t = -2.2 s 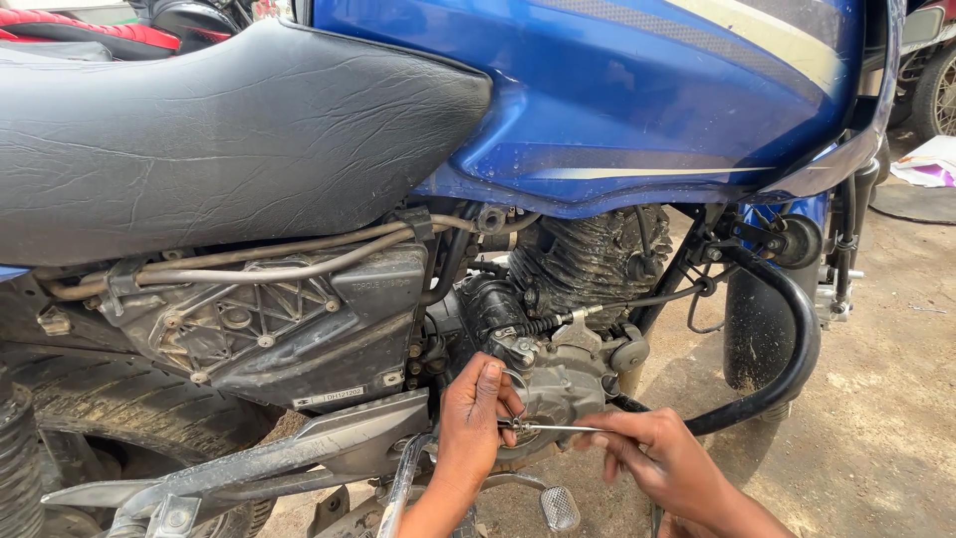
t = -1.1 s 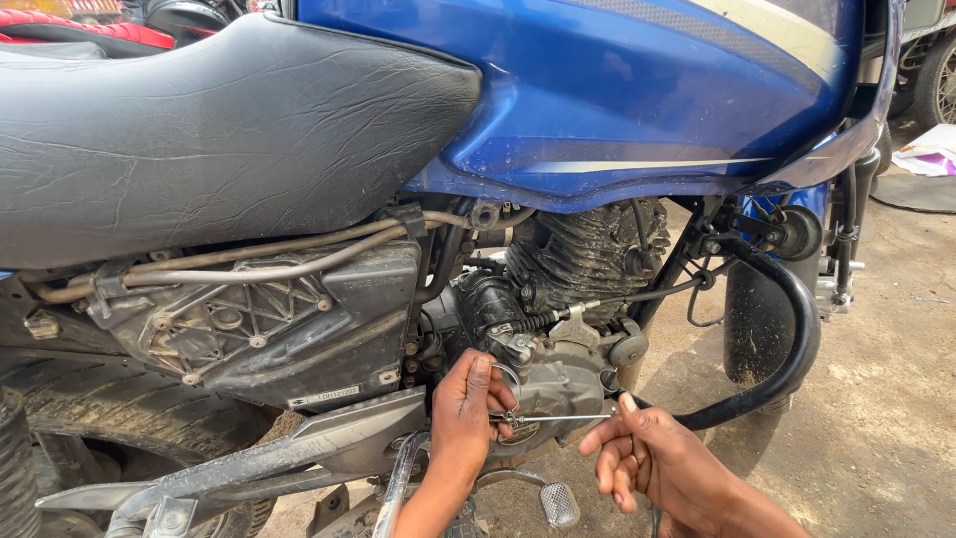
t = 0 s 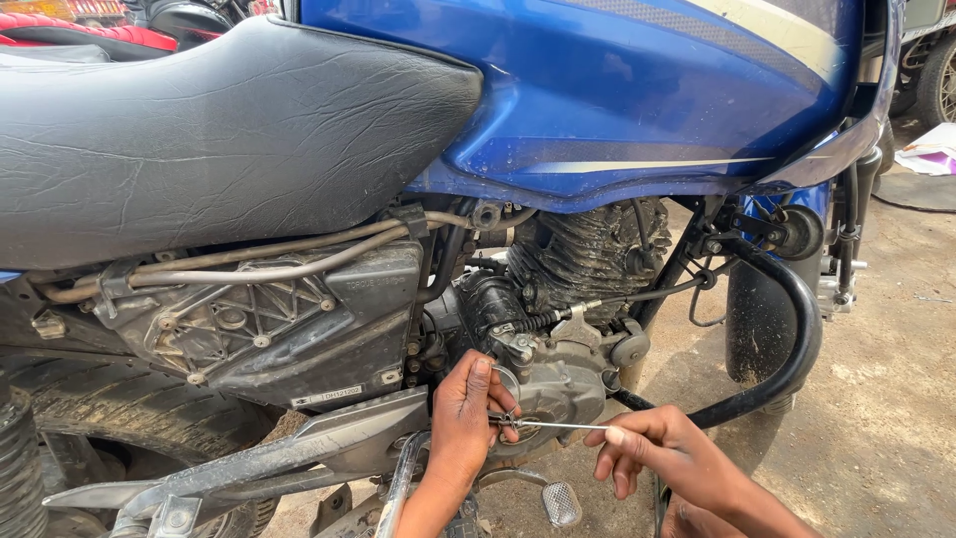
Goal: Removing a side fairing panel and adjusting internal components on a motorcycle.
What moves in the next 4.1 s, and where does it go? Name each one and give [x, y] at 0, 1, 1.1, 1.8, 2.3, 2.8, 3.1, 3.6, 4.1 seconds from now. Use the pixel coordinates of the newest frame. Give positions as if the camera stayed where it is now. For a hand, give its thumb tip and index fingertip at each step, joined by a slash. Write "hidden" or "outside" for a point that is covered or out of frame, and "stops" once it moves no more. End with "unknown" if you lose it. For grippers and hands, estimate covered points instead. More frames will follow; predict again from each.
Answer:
right hand: [612, 430]/[588, 442] [614, 415]/[585, 421] [613, 414]/[585, 433] [609, 423]/[595, 444] [602, 429]/[597, 437] [607, 415]/[584, 432] [602, 436]/[592, 473] [598, 443]/[583, 438] [597, 432]/[599, 470]

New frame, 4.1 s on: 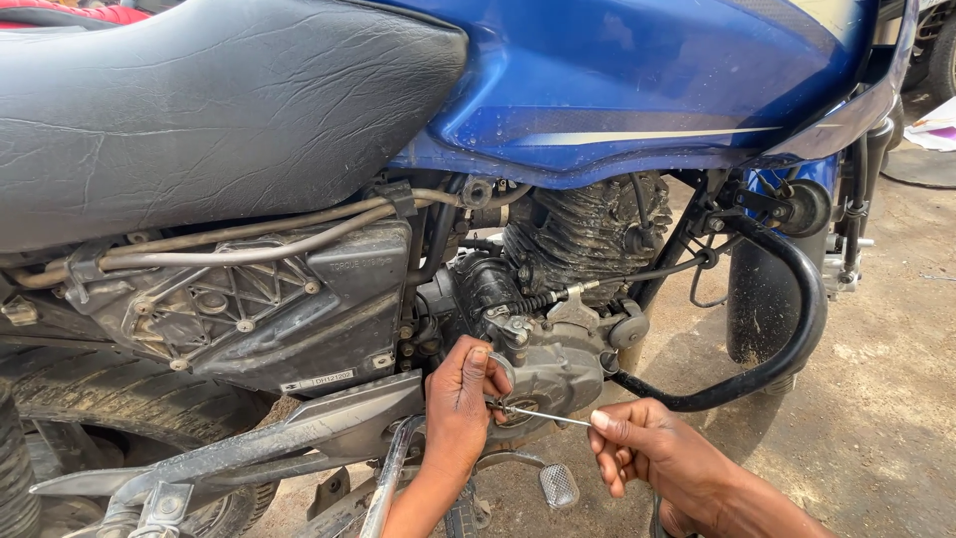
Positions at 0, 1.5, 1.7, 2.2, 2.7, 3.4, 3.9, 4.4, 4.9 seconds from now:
metal hose clamp ring: [497, 378] [500, 381] [499, 381] [503, 384] [532, 398] [558, 373] [555, 380] stops
silver Allen key: [550, 415] [557, 423] [561, 415] [580, 386] [576, 385] [570, 382] [569, 387] [567, 390] [582, 357]
left hand: [486, 346]/[503, 367] [484, 345]/[502, 375] [483, 343]/[504, 373] [489, 347]/[509, 376] [520, 365]/[539, 384] [543, 404]/[534, 351] [551, 413]/[538, 356] [557, 413]/[537, 356] [558, 407]/[537, 362]
right hand: [596, 417]/[598, 456] [589, 438]/[586, 424] [596, 425]/[593, 413] [619, 393]/[601, 391] [551, 438]/[541, 446] [581, 408]/[569, 420] [577, 413]/[562, 421] [572, 417]/[562, 424] [559, 428]/[575, 405]

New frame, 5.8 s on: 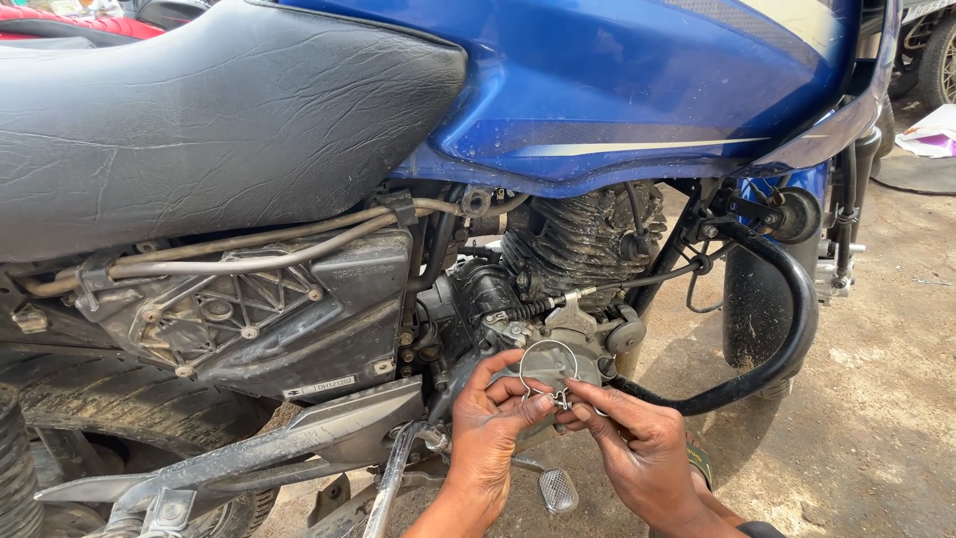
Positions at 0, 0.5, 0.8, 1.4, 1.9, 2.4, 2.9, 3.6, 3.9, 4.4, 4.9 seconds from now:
metal hose clamp ring: [548, 369] [546, 366] [550, 369] [539, 368] [520, 358] [513, 360] [515, 358] [516, 359] [518, 343] [518, 328] [523, 323]
silver Allen key: [572, 374] [573, 376] [573, 360] [565, 355] [528, 303] [516, 296] stops
left hand: [551, 400]/[525, 355] [552, 400]/[524, 352] [554, 405]/[526, 352] [545, 403]/[533, 380] [526, 393]/[511, 378] [520, 394]/[506, 378] [522, 392]/[507, 378] [522, 391]/[508, 377] [528, 374]/[516, 359] [523, 357]/[513, 335] [521, 363]/[513, 335]
right hand: [575, 414]/[568, 384] [590, 400]/[571, 390] [577, 411]/[559, 402] [572, 408]/[559, 395] [541, 323]/[536, 295] [536, 311]/[529, 299] [529, 310]/[522, 297] [545, 320]/[554, 293] [522, 367]/[516, 354] [537, 353]/[528, 338] [540, 352]/[535, 343]

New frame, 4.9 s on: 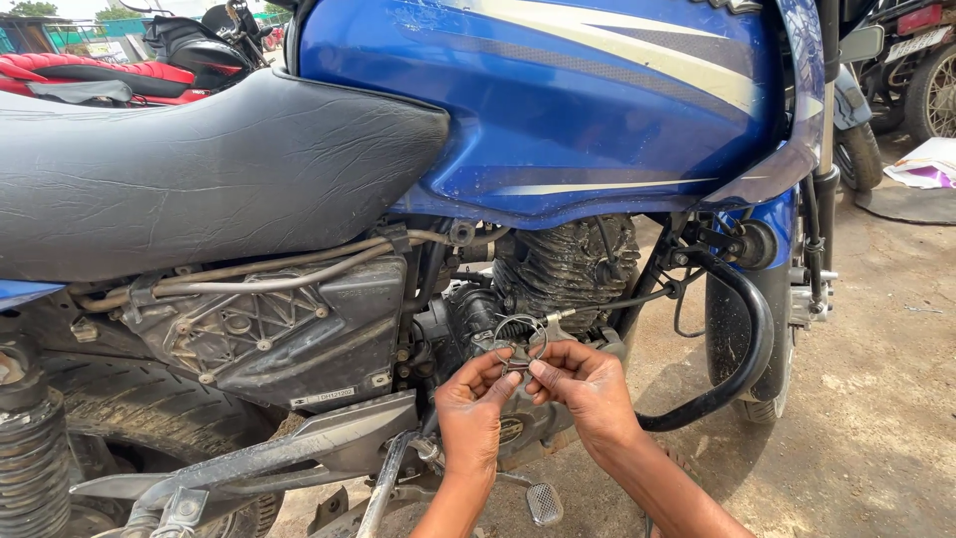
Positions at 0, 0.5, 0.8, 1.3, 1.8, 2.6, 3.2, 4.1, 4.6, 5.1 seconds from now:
metal hose clamp ring: [520, 339] [514, 341] [515, 339] [521, 340] [521, 341] [508, 359] [517, 349] stops
left hand: [517, 376]/[511, 351] [513, 369]/[510, 354] [514, 369]/[511, 356] [509, 367]/[512, 358] [505, 374]/[512, 359] [519, 384]/[511, 361] [513, 375]/[510, 358] [507, 373]/[506, 362] [505, 367]/[506, 357] [484, 341]/[487, 335]
right hand: [535, 366]/[531, 358] [525, 374]/[530, 356] [528, 368]/[531, 348] [529, 369]/[529, 360] [535, 367]/[532, 357] [530, 389]/[526, 374] [543, 371]/[532, 370] [533, 376]/[528, 388] [534, 372]/[536, 396] [534, 386]/[540, 415]

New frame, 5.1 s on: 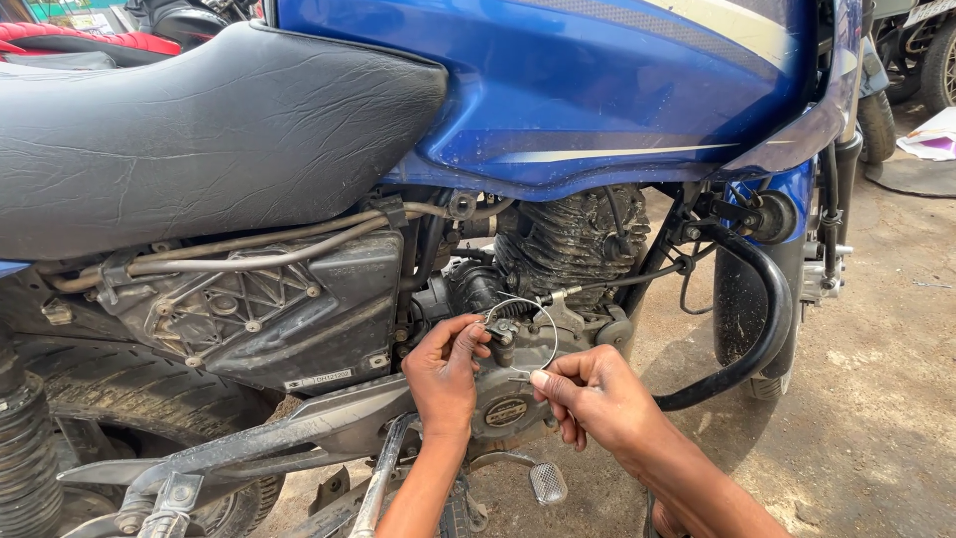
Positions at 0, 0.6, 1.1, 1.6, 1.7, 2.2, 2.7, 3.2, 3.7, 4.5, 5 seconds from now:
metal hose clamp ring: [523, 332] [522, 222] [517, 235] [498, 251] [494, 250] hidden hidden hidden hidden hidden hidden
left hand: [482, 326]/[484, 319] [458, 292]/[455, 277] [470, 276]/[467, 255] [470, 266]/[477, 253] [467, 265]/[475, 251] [427, 278]/[450, 246] [418, 277]/[448, 237] stops
right hand: [534, 373]/[540, 402] [513, 252]/[512, 278] [506, 236]/[501, 253] [494, 241]/[497, 247] [491, 240]/[497, 250] [487, 249]/[496, 251] [480, 246]/[492, 247] [489, 244]/[503, 255] [480, 253]/[500, 261] [486, 251]/[505, 258] [480, 246]/[503, 251]

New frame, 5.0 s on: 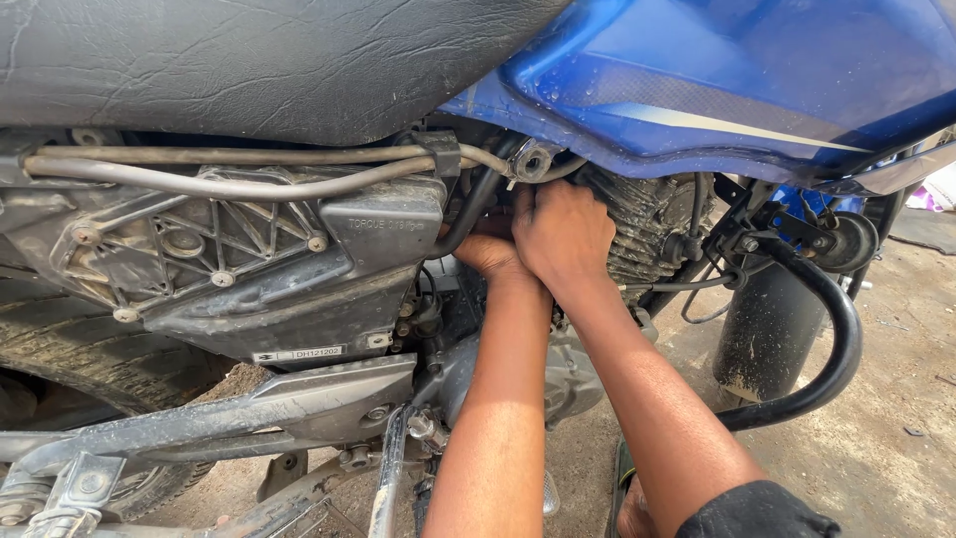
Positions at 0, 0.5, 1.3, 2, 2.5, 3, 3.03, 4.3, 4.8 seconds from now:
metal hose clamp ring: hidden hidden hidden [525, 214] [518, 208] [530, 195] [533, 195] [528, 207] [529, 208]
left hand: [426, 219]/[471, 173] [427, 212]/[467, 167] [463, 212]/[481, 193] [466, 212]/[481, 201] [467, 215]/[484, 202] [473, 213]/[489, 203] [473, 214]/[490, 204] [485, 234]/[490, 223] [485, 228]/[501, 226]
right hand: [519, 189]/[540, 202] [515, 181]/[538, 185] [502, 208]/[528, 217] [536, 189]/[530, 213] [528, 201]/[519, 210] [535, 206]/[531, 207] [537, 206]/[533, 206] [526, 223]/[530, 226] [529, 224]/[532, 226]

